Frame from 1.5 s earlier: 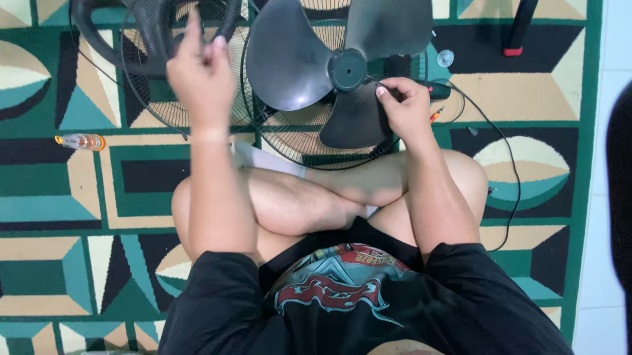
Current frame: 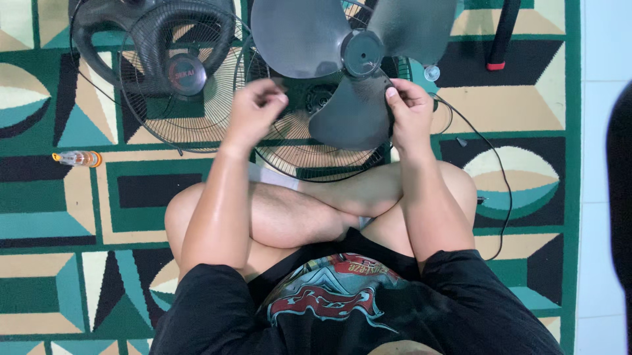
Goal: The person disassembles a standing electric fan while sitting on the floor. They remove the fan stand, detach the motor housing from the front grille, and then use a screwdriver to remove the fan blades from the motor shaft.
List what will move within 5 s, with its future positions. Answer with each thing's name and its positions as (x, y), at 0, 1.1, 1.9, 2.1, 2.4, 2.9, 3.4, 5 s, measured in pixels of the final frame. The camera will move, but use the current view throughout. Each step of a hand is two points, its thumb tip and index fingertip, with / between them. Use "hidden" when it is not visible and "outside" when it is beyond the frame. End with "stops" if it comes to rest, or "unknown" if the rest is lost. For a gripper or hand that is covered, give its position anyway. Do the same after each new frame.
three-blade fan propeller: (362, 54) (331, 68) (340, 73) (339, 63) (328, 50) (338, 68) (351, 78) (358, 74)
left hand: (283, 97)/(281, 80) (296, 97)/(296, 97) (295, 93)/(293, 88) (293, 85)/(289, 83) (276, 69)/(275, 67) (287, 83)/(287, 80) (271, 74)/(246, 51) (271, 92)/(272, 99)
right hand: (390, 91)/(390, 83) (420, 75)/(412, 66) (418, 78)/(420, 73) (424, 74)/(422, 68) (448, 77)/(406, 77) (417, 82)/(395, 83) (417, 79)/(414, 87) (421, 42)/(423, 52)

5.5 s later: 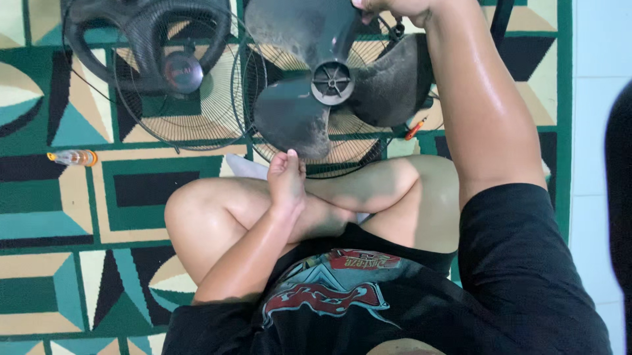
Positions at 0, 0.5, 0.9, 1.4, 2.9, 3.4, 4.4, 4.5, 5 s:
three-blade fan propeller: (332, 83) (433, 92) (520, 100) (501, 120) (496, 87) stops
fan motor body with rear wire grille: (318, 97) (318, 97) (318, 97) (318, 97) (318, 97) (318, 97) (318, 97) (318, 97) (314, 81)
left hand: (294, 150)/(295, 159) (289, 145)/(290, 139) (295, 146)/(296, 140) (301, 149)/(300, 143) (314, 146)/(309, 136) (312, 139)/(309, 130) (261, 82)/(251, 73) (271, 94)/(261, 82) (228, 79)/(211, 77)

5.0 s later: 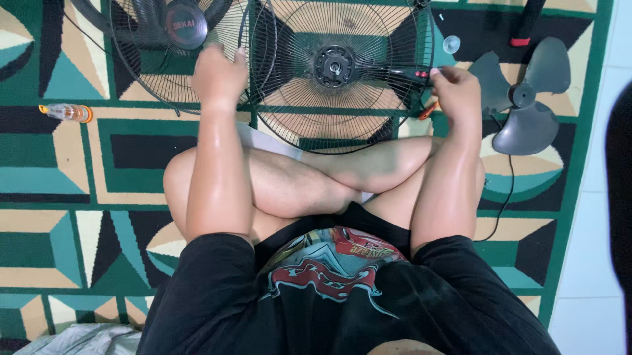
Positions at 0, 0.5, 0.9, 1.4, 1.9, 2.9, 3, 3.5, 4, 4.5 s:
left hand: (240, 52)/(223, 47) (236, 53)/(233, 57) (235, 46)/(232, 51) (237, 40)/(235, 42) (258, 40)/(232, 20) (337, 73)/(334, 67) (333, 73)/(337, 67) (317, 73)/(318, 47) (331, 83)/(329, 51) (340, 77)/(322, 54)
right hand: (434, 71)/(439, 70) (416, 73)/(415, 72) (415, 72)/(412, 72) (421, 68)/(418, 67) (417, 74)/(415, 73) (417, 69)/(424, 61) (417, 70)/(423, 62) (417, 71)/(422, 64) (420, 71)/(421, 66) (425, 70)/(421, 65)

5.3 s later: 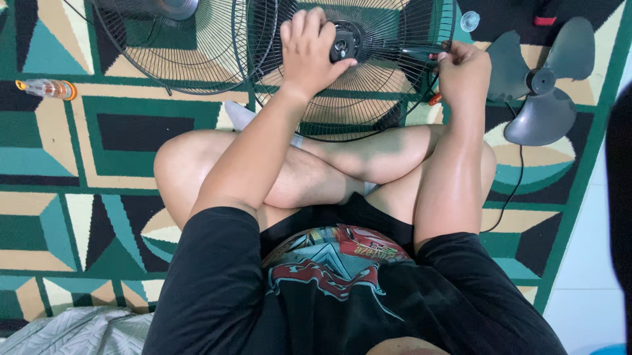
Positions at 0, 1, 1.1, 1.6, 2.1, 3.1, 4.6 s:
left hand: (353, 66)/(332, 34) (346, 80)/(332, 34) (340, 85)/(336, 34) (335, 71)/(331, 47) (336, 69)/(326, 54) (338, 74)/(325, 49) (346, 71)/(350, 32)
right hand: (442, 53)/(438, 47) (445, 54)/(453, 39) (441, 52)/(464, 26) (358, 62)/(365, 43) (363, 52)/(368, 42) (357, 67)/(366, 36) (357, 69)/(368, 28)

